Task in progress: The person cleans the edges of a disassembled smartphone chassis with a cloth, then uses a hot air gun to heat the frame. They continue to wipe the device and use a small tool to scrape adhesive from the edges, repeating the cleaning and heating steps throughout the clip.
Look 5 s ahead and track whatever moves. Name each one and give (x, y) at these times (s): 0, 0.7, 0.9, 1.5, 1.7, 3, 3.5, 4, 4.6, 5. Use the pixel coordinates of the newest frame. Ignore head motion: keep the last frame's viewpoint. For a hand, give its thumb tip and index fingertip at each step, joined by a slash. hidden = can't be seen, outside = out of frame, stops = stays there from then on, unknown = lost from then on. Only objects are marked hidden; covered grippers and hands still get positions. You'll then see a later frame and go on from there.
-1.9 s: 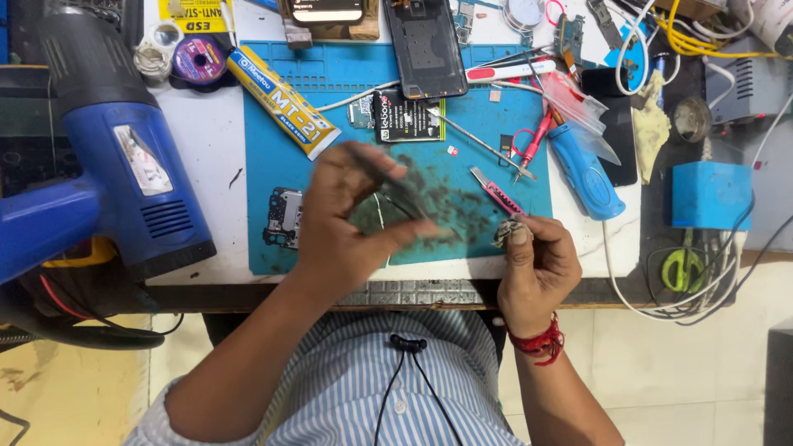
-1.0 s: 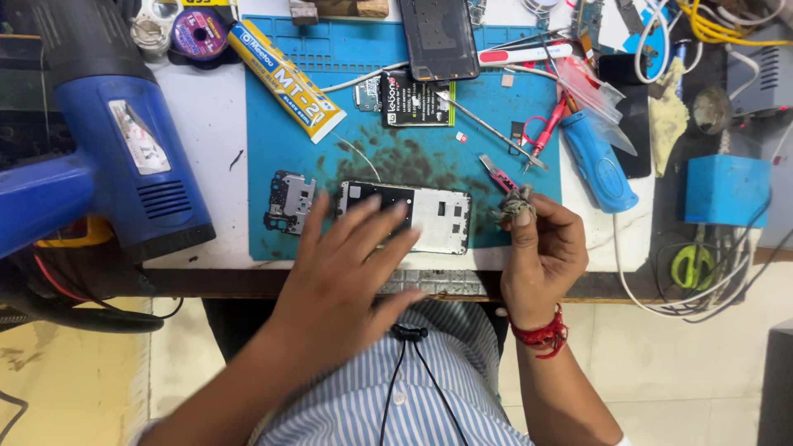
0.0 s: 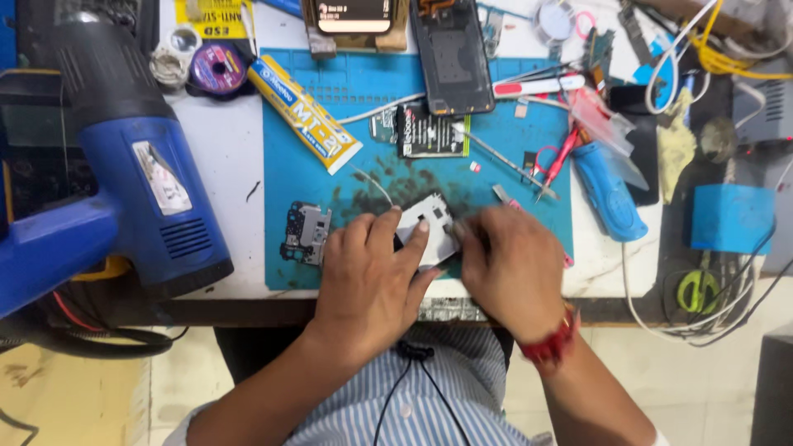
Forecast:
black and silver smartphone chassis: (414, 232) (417, 235) (420, 233) (414, 232) (419, 244) (441, 244) (388, 238) stops
crumpled grey cleaning cloth: (457, 232) (459, 225) (466, 228) (441, 199) (490, 275) (548, 129) stops
pink utility knife: (509, 202) (509, 202) (509, 202) (509, 202) (509, 202) hidden (503, 248) (501, 243) stops
left hand: (435, 273)/(424, 225) (433, 278)/(426, 231) (434, 275)/(427, 227) (435, 281)/(425, 232) (435, 282)/(424, 231) (419, 337)/(401, 282) (397, 278)/(367, 215) stops
right hand: (455, 224)/(468, 231) (456, 216)/(467, 222) (467, 232)/(481, 241) (450, 213)/(465, 220) (481, 271)/(494, 271) (465, 239)/(459, 225) (395, 210)/(394, 200) (386, 208)/(387, 198) (387, 216)/(386, 206) (386, 222)/(382, 212)

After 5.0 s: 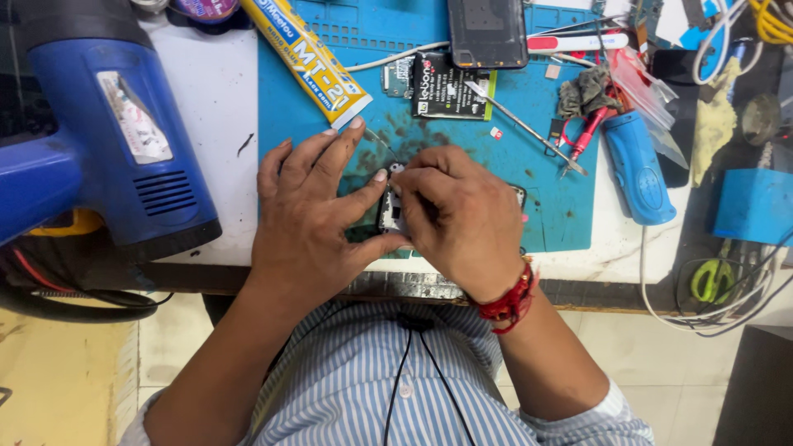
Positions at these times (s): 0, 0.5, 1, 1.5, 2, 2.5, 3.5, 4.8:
black and silver smartphone chassis: (394, 208) (394, 209) (416, 188) (413, 184) (429, 183) (422, 186) (433, 187) (447, 178)
pink utility knife: (524, 218) (522, 233) (525, 238) (519, 250) (525, 249) hidden hidden hidden
right hand: (399, 190)/(395, 178) (407, 191)/(404, 180) (395, 212)/(389, 202) (405, 209)/(401, 195) (396, 219)/(390, 208) (401, 213)/(399, 199) (398, 223)/(394, 209) (406, 210)/(403, 194)

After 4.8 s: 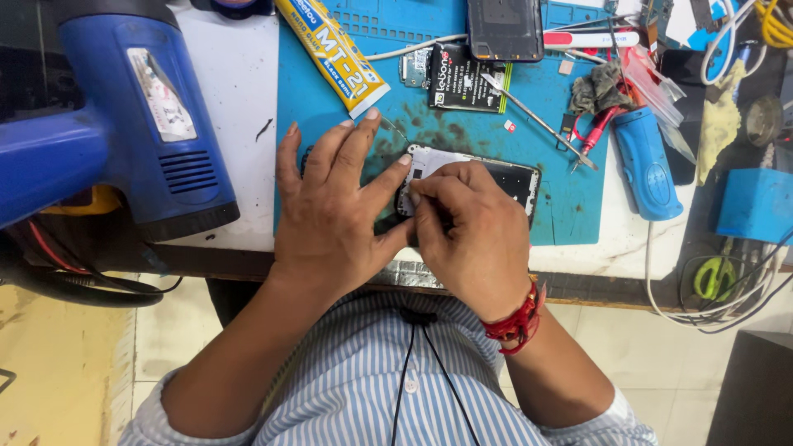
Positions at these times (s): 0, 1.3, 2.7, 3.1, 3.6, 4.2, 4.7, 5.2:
black and silver smartphone chassis: (461, 171) (469, 176) (468, 166) (465, 170) (464, 169) (458, 170) (477, 191) (524, 175)
pink utility knife: hidden (535, 226) (530, 173) (527, 175) (532, 197) (528, 174) hidden hidden
left hand: (412, 224)/(404, 161) (413, 236)/(405, 165) (421, 231)/(403, 174) (426, 230)/(404, 175) (426, 230)/(404, 175) (427, 228)/(404, 173) (452, 221)/(429, 168) (514, 191)/(501, 166)
right hand: (420, 201)/(418, 185) (419, 214)/(411, 204) (449, 224)/(432, 214) (444, 226)/(417, 210) (427, 211)/(418, 200) (448, 232)/(414, 211) (525, 197)/(526, 189) (548, 240)/(558, 219)

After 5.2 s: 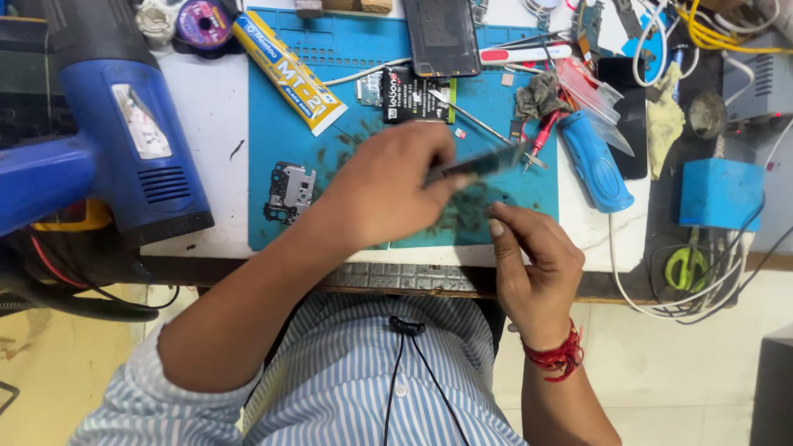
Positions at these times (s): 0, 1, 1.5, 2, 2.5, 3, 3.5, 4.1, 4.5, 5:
black and silver smartphone chassis: (465, 167) (327, 131) (342, 137) (346, 138) (341, 135) (354, 150) (366, 159) (339, 143) (342, 144) (345, 147)
pink utility knife: hidden (508, 204) (510, 197) (429, 176) (508, 204) (502, 202) (495, 212) (494, 222) (494, 228) (487, 250)
left hand: (458, 183)/(442, 161) (267, 146)/(356, 103) (292, 186)/(376, 132) (298, 197)/(368, 116) (296, 195)/(369, 112) (313, 219)/(377, 121) (344, 229)/(393, 121) (279, 197)/(365, 113) (294, 212)/(366, 111) (299, 220)/(366, 109)
right hand: (495, 224)/(499, 203) (396, 190)/(385, 176) (395, 189)/(389, 184) (407, 178)/(407, 168) (396, 189)/(390, 180) (392, 191)/(388, 184) (388, 207)/(383, 198) (394, 186)/(390, 173) (391, 205)/(380, 188) (385, 222)/(371, 202)

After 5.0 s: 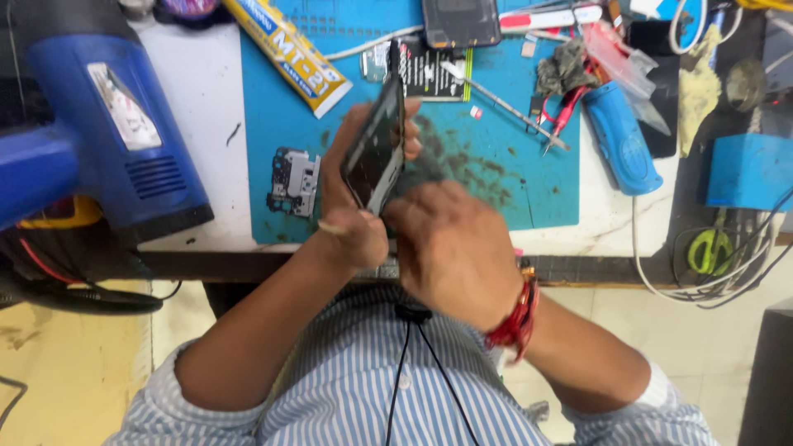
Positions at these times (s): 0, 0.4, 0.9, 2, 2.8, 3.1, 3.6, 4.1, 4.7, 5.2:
black and silver smartphone chassis: (375, 149) (382, 154) (381, 155) (352, 130) (337, 131) (343, 134) (357, 135) stops
pink utility knife: (518, 253) (531, 221) (519, 253) (518, 160) stops
blue corded tool with metal tip: (621, 139) (621, 139) (621, 139) (609, 127) (490, 285) (494, 280) (501, 283) (517, 281) (501, 281) (498, 284)
left hand: (329, 235)/(395, 102) (338, 242)/(409, 109) (335, 230)/(409, 108) (242, 136)/(385, 86) (212, 112)/(374, 86) (220, 106)/(384, 83) (244, 98)/(395, 92) (246, 98)/(390, 91) (259, 88)/(402, 97) (258, 90)/(395, 92)
right hand: (413, 226)/(398, 204) (419, 213)/(419, 198) (408, 218)/(403, 202) (598, 150)/(633, 128) (468, 301)/(498, 263) (476, 288)/(508, 257) (480, 291)/(508, 260) (490, 284)/(523, 256) (483, 289)/(509, 259) (482, 294)/(506, 263)

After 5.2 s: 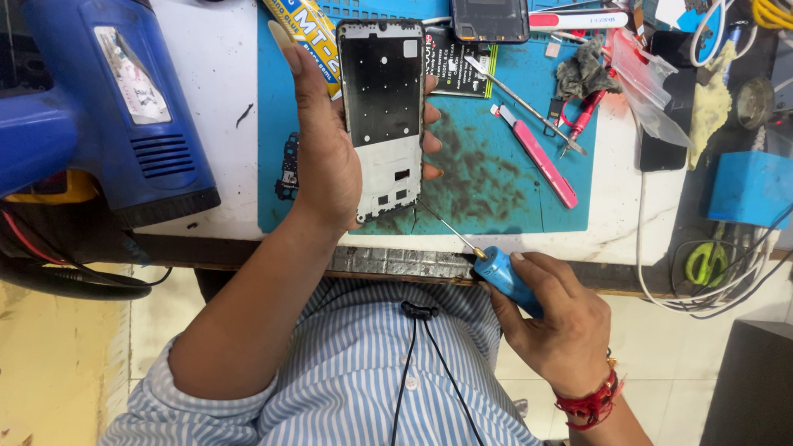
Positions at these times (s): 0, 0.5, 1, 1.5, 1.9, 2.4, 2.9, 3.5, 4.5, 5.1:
black and silver smartphone chassis: (383, 119) (380, 116) (377, 115) (371, 113) (372, 113) (372, 115) (373, 115) (363, 111) (413, 153) (416, 158)
blue corded tool with metal tip: (507, 280) (508, 282) (506, 282) (504, 281) (505, 281) (506, 277) (501, 282) (459, 293) (516, 240) (521, 227)
left hand: (282, 57)/(422, 73) (274, 59)/(414, 67) (267, 58)/(411, 65) (255, 56)/(413, 66) (259, 59)/(413, 66) (256, 58)/(414, 66) (257, 61)/(412, 70) (240, 65)/(410, 65) (391, 67)/(463, 124) (405, 69)/(463, 129)
right hand: (490, 289)/(518, 259) (489, 291)/(517, 262) (485, 293)/(513, 260) (482, 292)/(512, 259) (480, 293)/(510, 259) (486, 287)/(517, 256) (482, 293)/(507, 261) (445, 305)/(468, 273) (534, 259)/(520, 221) (552, 253)/(525, 209)

